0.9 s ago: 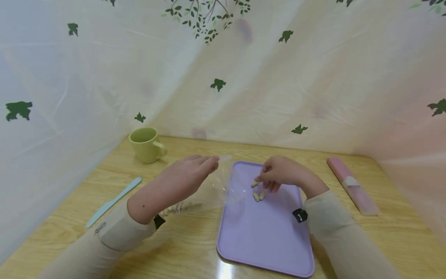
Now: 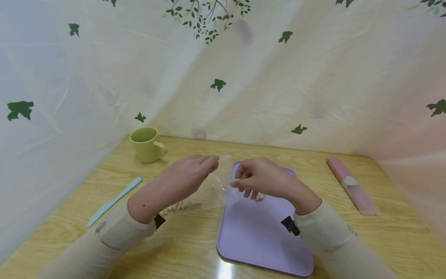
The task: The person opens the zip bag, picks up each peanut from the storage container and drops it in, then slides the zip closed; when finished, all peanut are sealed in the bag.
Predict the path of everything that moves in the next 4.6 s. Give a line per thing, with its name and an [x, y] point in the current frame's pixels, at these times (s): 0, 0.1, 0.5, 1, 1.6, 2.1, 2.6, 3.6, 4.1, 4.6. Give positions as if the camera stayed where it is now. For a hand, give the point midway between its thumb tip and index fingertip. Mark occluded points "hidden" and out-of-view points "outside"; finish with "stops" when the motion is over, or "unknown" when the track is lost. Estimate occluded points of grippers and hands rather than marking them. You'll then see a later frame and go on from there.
peanut in shell: [261, 197] [261, 197] [261, 197] [261, 197] [261, 197] [261, 197] [260, 195] [262, 173] [246, 184] hidden
right hand: [236, 186] [236, 185] [239, 181] [238, 182] [251, 176] [263, 192] [259, 194] [262, 174] [247, 182] [249, 173]

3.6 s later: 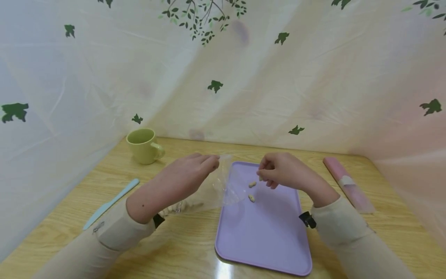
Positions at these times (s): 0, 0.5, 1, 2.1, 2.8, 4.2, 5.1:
peanut in shell: [259, 174] [243, 185] hidden hidden hidden hidden hidden
right hand: [259, 175] [244, 182] [246, 173] [252, 185] [252, 176] [252, 174] [254, 197]

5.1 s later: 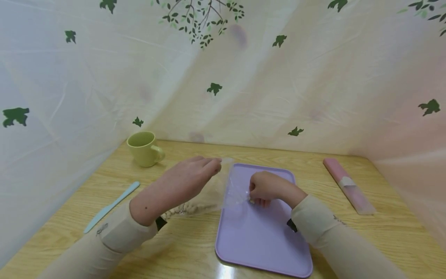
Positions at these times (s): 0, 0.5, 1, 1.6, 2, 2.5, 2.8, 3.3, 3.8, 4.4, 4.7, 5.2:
clear zip bag: [206, 192] [206, 192] [206, 192] [206, 192] [205, 192] [202, 188] [200, 185] [202, 187] [201, 185] [199, 184] [202, 181] [207, 176]
peanut in shell: [252, 201] [250, 200] [255, 181] [241, 179] hidden hidden hidden hidden hidden hidden hidden hidden
left hand: [217, 171] [217, 170] [217, 171] [215, 172] [214, 172] [211, 166] [207, 163] [212, 164] [217, 157] [215, 150] [204, 141] [188, 131]
right hand: [253, 198] [251, 198] [257, 183] [244, 180] [241, 182] [249, 196] [244, 206] [238, 198] [235, 198] [235, 196] [242, 186] [246, 175]

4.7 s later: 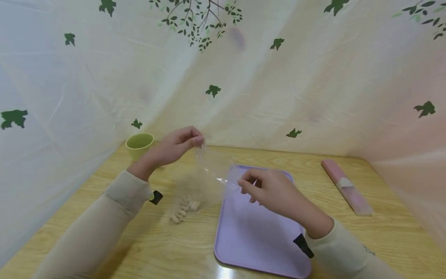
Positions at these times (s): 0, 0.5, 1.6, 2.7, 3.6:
clear zip bag: [201, 182] [205, 177] [208, 183] [197, 189] [194, 191]
left hand: [203, 142] [186, 132] [200, 152] [201, 153] [190, 150]
right hand: [240, 187] [244, 176] [230, 172] [226, 157] [258, 162]

